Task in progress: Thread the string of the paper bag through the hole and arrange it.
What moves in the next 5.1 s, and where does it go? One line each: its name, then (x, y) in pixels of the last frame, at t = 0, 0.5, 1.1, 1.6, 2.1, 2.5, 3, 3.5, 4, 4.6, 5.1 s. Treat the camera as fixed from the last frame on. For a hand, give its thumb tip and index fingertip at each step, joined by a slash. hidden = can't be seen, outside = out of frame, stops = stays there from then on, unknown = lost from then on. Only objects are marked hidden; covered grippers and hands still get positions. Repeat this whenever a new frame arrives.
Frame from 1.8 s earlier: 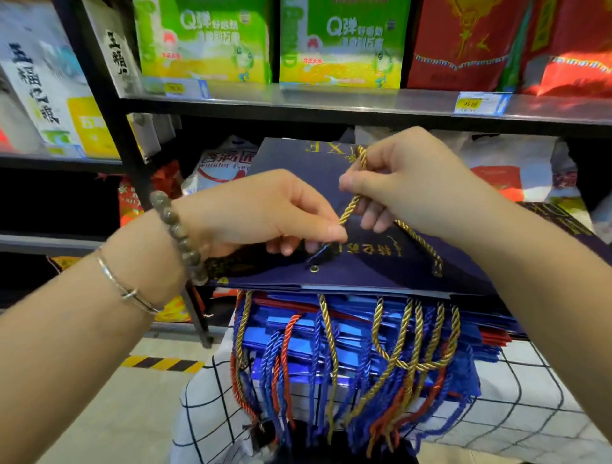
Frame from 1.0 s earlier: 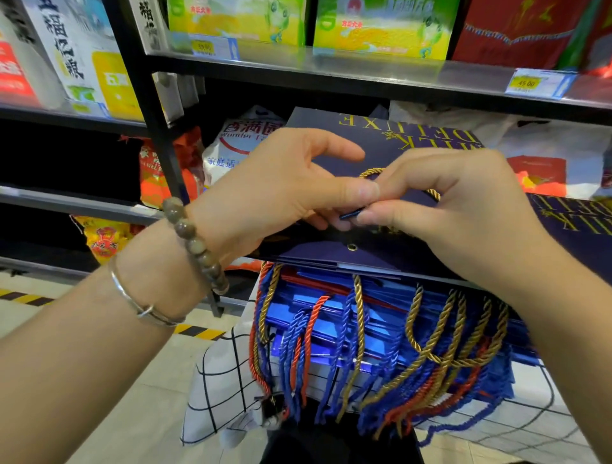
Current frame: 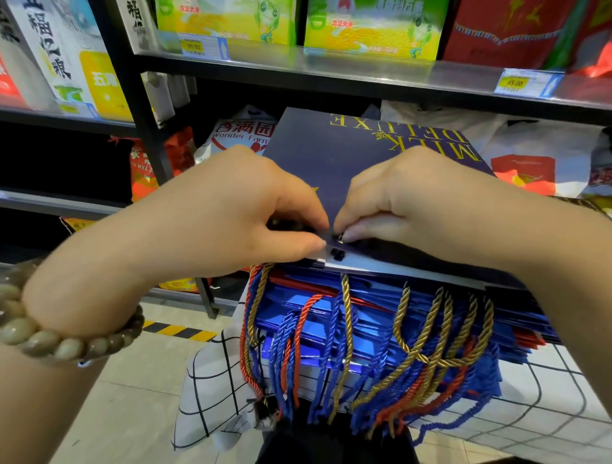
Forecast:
navy paper gift bag with gold rope handles: (363, 177) (389, 173) (402, 166) (437, 178) (437, 174) (416, 163) (506, 17) (415, 173) (402, 185) (396, 190) (385, 185)
left hand: (332, 240)/(331, 237) (356, 217)/(341, 239) (371, 201)/(348, 223) (370, 169)/(376, 152) (361, 160)/(375, 144) (282, 93)/(293, 60) (595, 132)/outside (427, 197)/(424, 169) (416, 196)/(376, 203) (416, 133)/(392, 191) (363, 145)/(350, 177)
right hand: (347, 262)/(347, 282) (369, 214)/(342, 211) (400, 188)/(392, 195) (393, 210)/(399, 219) (327, 217)/(360, 210) (325, 190)/(366, 199) unknown

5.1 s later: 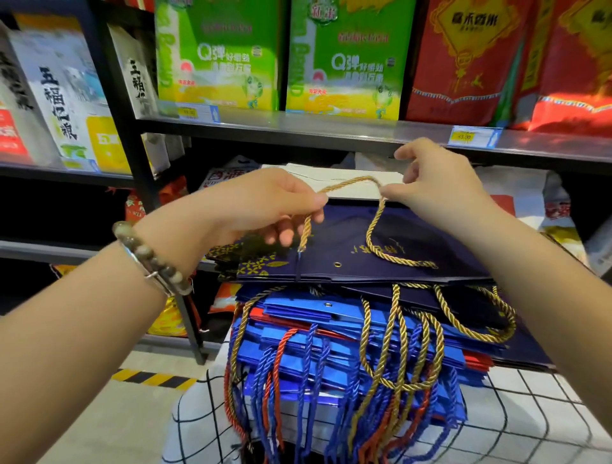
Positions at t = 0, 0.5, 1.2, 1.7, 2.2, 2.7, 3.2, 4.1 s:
navy paper gift bag with gold rope handles: (349, 230) (348, 234) (342, 225) (344, 217) (348, 209) (376, 218) (385, 222) (379, 220)
left hand: (327, 199)/(316, 225) (354, 171)/(351, 196) (322, 278)/(300, 269) (297, 225)/(276, 232) (321, 243)/(303, 246) (350, 218)/(317, 233) (322, 220)/(315, 213) (305, 189)/(311, 166)
right hand: (380, 180)/(389, 171) (335, 233)/(341, 239) (322, 247)/(334, 255) (334, 252)/(335, 264) (330, 228)/(324, 245) (359, 259)/(350, 264) (357, 277)/(354, 282) (478, 219)/(486, 225)

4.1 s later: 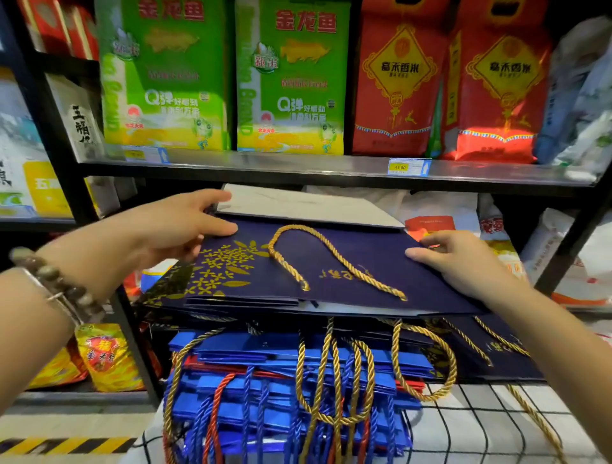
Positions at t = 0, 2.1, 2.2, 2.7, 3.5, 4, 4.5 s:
navy paper gift bag with gold rope handles: (316, 254) (468, 316) (472, 316) (477, 303) stops
navy paper gift bag with gold rope handles: (172, 287) (172, 287) (172, 287) (172, 287) (282, 274) stops
left hand: (243, 229)/(249, 206) (444, 324)/(448, 310) (449, 314)/(444, 295) (335, 309)/(339, 272) (281, 297)/(293, 302) (280, 292)/(271, 310) (260, 189)/(274, 168)
right hand: (407, 245)/(417, 249) (468, 311)/(487, 288) (469, 310)/(487, 289) (402, 297)/(385, 279) (310, 304)/(313, 310) (319, 251)/(316, 251) (208, 305)/(239, 328)

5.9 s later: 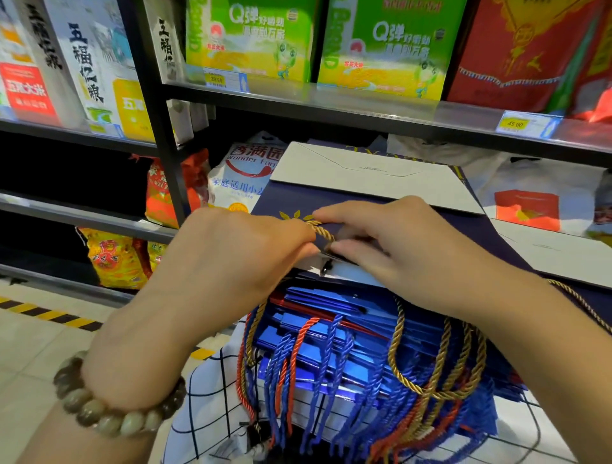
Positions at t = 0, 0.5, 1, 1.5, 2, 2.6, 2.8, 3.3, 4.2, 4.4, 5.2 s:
navy paper gift bag with gold rope handles: (373, 210) (388, 212) (396, 218) (399, 216) (395, 214) (409, 53) (413, 102) (371, 197) (386, 195) (396, 200) (354, 215)
left hand: (313, 244)/(301, 243) (336, 249)/(312, 256) (338, 206)/(318, 227) (337, 197)/(339, 182) (297, 158)/(301, 163) (491, 167)/(441, 17) (448, 185)/(420, 100) (373, 224)/(384, 206) (416, 184)/(409, 218) (416, 101)/(433, 121) (445, 282)/(409, 251)
right hand: (327, 243)/(304, 222) (353, 232)/(323, 188) (367, 241)/(351, 226) (367, 253)/(367, 253) (333, 235)/(341, 235) (582, 13)/(596, 41) (477, 136)/(476, 107) (359, 268)/(367, 292) (427, 137)/(395, 197) (387, 286)/(387, 295) (436, 231)/(445, 199)

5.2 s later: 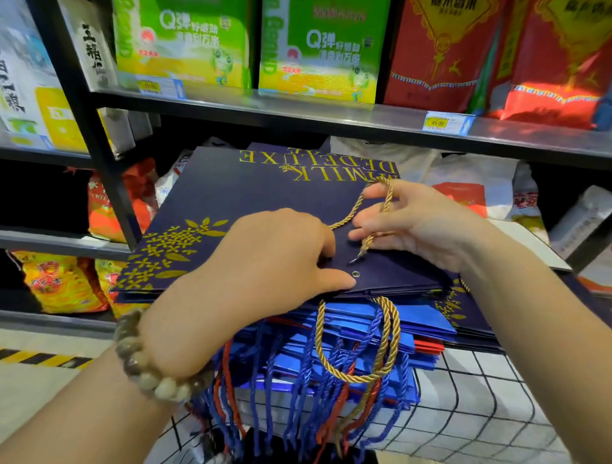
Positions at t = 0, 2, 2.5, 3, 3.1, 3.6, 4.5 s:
navy paper gift bag with gold rope handles: (287, 215) (274, 221) (275, 217) (273, 216) (274, 217) (279, 208) (291, 215)
left hand: (359, 270)/(333, 245) (352, 282)/(324, 280) unknown
right hand: (355, 224)/(362, 194) (351, 257)/(352, 256) (348, 244)/(354, 239) (346, 251)/(342, 252) (355, 253)/(334, 249) (355, 239)/(325, 200) (375, 248)/(388, 254)

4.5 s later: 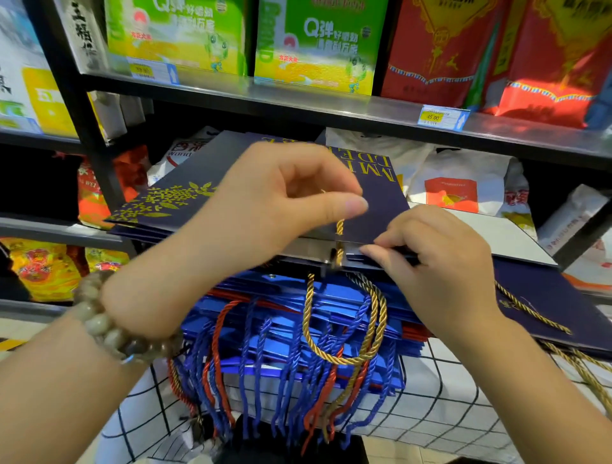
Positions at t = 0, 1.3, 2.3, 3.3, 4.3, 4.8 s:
navy paper gift bag with gold rope handles: (282, 201) (289, 173) (316, 186) (359, 189) (481, 280) (473, 287)
left hand: (363, 213)/(355, 208) (340, 148)/(344, 144) (285, 218)/(285, 198) (280, 148)/(276, 132) (453, 274)/(432, 266) unknown
right hand: (365, 236)/(379, 243) (433, 138)/(453, 125) (332, 253)/(308, 207) (445, 185)/(471, 209) (539, 277)/(573, 277) (473, 273)/(487, 251)

